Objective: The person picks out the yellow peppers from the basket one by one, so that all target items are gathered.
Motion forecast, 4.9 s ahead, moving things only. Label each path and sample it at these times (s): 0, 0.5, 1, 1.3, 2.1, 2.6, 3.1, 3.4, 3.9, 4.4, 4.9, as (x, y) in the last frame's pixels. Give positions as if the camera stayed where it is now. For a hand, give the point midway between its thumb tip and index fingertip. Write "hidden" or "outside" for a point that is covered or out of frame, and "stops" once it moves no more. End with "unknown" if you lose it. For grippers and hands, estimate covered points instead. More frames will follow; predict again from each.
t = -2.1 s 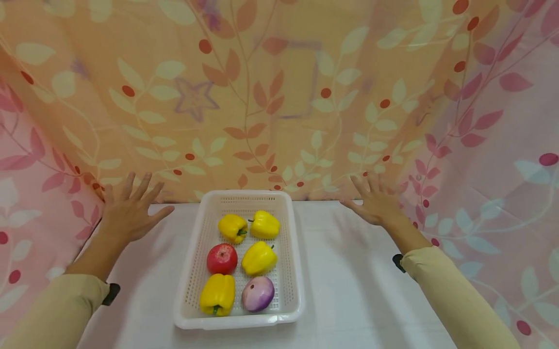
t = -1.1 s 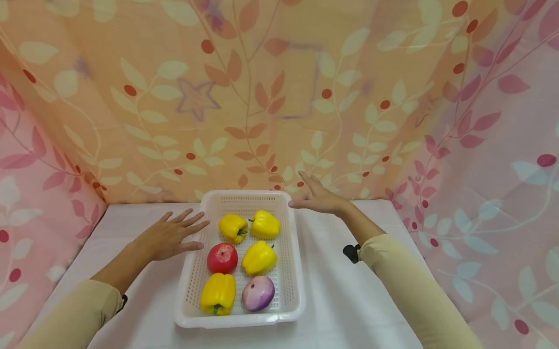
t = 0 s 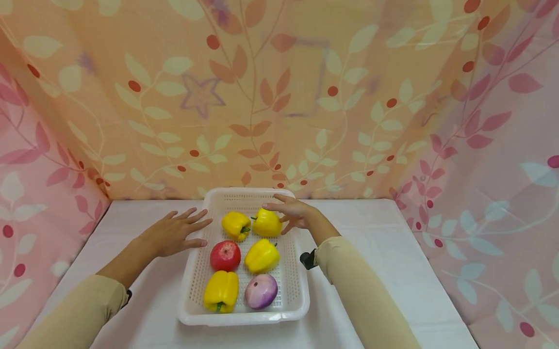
yellow bell pepper: (267, 223) (267, 223) (264, 223) (263, 223) (271, 203) (294, 191) (337, 193) (351, 205) (359, 222) stops
right hand: (268, 200) (265, 203) (260, 212) (258, 214) (268, 194) (290, 183) (334, 186) (350, 198) (359, 214) (358, 217) (352, 205)

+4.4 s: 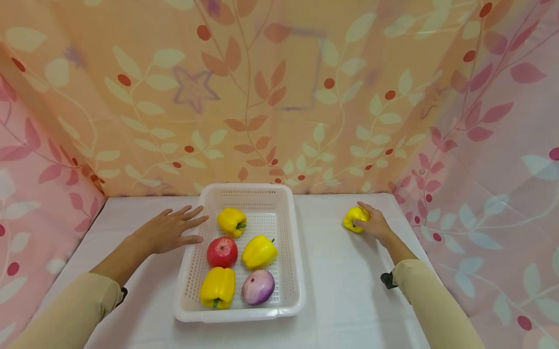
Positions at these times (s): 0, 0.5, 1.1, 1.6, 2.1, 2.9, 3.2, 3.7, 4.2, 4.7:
yellow bell pepper: (259, 252) (259, 252) (259, 252) (259, 252) (259, 252) (259, 252) (259, 252) (258, 251) (256, 248) (252, 237)
right hand: (356, 212) (350, 200) (306, 202) (277, 220) (260, 243) (249, 250) (250, 249) (251, 247) (249, 245) (247, 234)

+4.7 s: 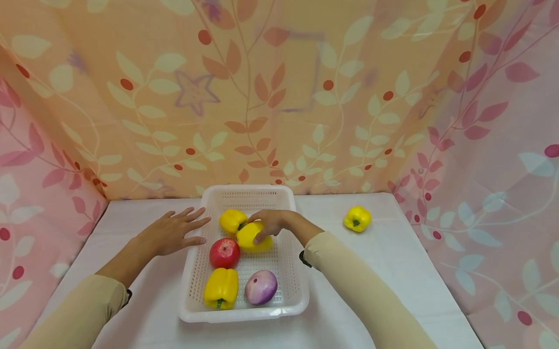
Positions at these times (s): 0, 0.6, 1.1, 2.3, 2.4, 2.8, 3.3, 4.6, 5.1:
yellow bell pepper: (254, 238) (265, 227) (295, 207) (329, 223) stops
right hand: (249, 235) (262, 223) (293, 203) (329, 216) (330, 217) (331, 217) (331, 216) (276, 192) (252, 207)

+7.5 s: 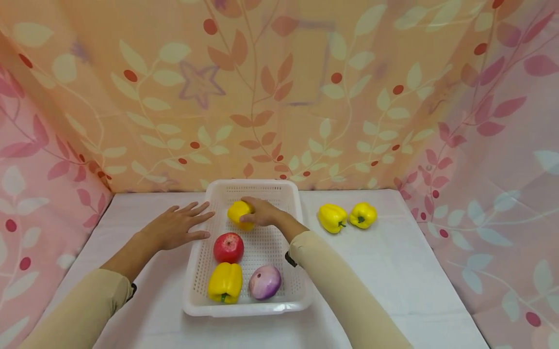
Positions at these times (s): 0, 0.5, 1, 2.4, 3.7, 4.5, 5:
yellow bell pepper: (241, 215) (254, 202) (286, 196) (366, 233) (370, 237) stops
right hand: (238, 209) (252, 200) (284, 194) (367, 231) (371, 232) (355, 210) (296, 221)

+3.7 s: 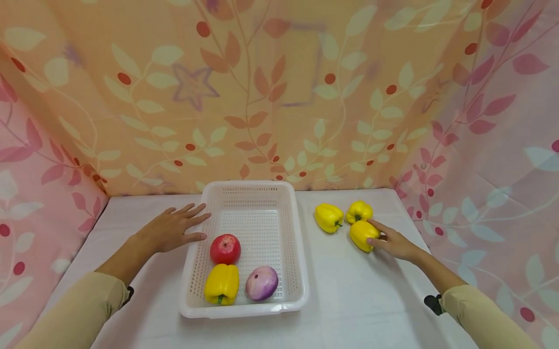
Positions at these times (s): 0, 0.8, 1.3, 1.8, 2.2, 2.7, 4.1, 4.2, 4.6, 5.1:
yellow bell pepper: (222, 284) (222, 284) (222, 284) (222, 284) (222, 284) (222, 284) (218, 286) (219, 286) (222, 285) (230, 275)
right hand: (367, 231) (350, 209) (292, 221) (245, 256) (229, 268) (219, 272) (211, 284) (211, 285) (216, 286) (225, 274)

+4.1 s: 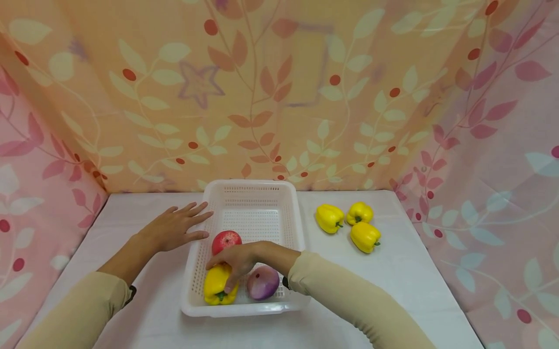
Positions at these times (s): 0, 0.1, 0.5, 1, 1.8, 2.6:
yellow bell pepper: (220, 285) (220, 285) (224, 284) (233, 274) (286, 229) (327, 232)
right hand: (213, 283) (213, 284) (218, 285) (227, 273) (288, 226) (331, 229)

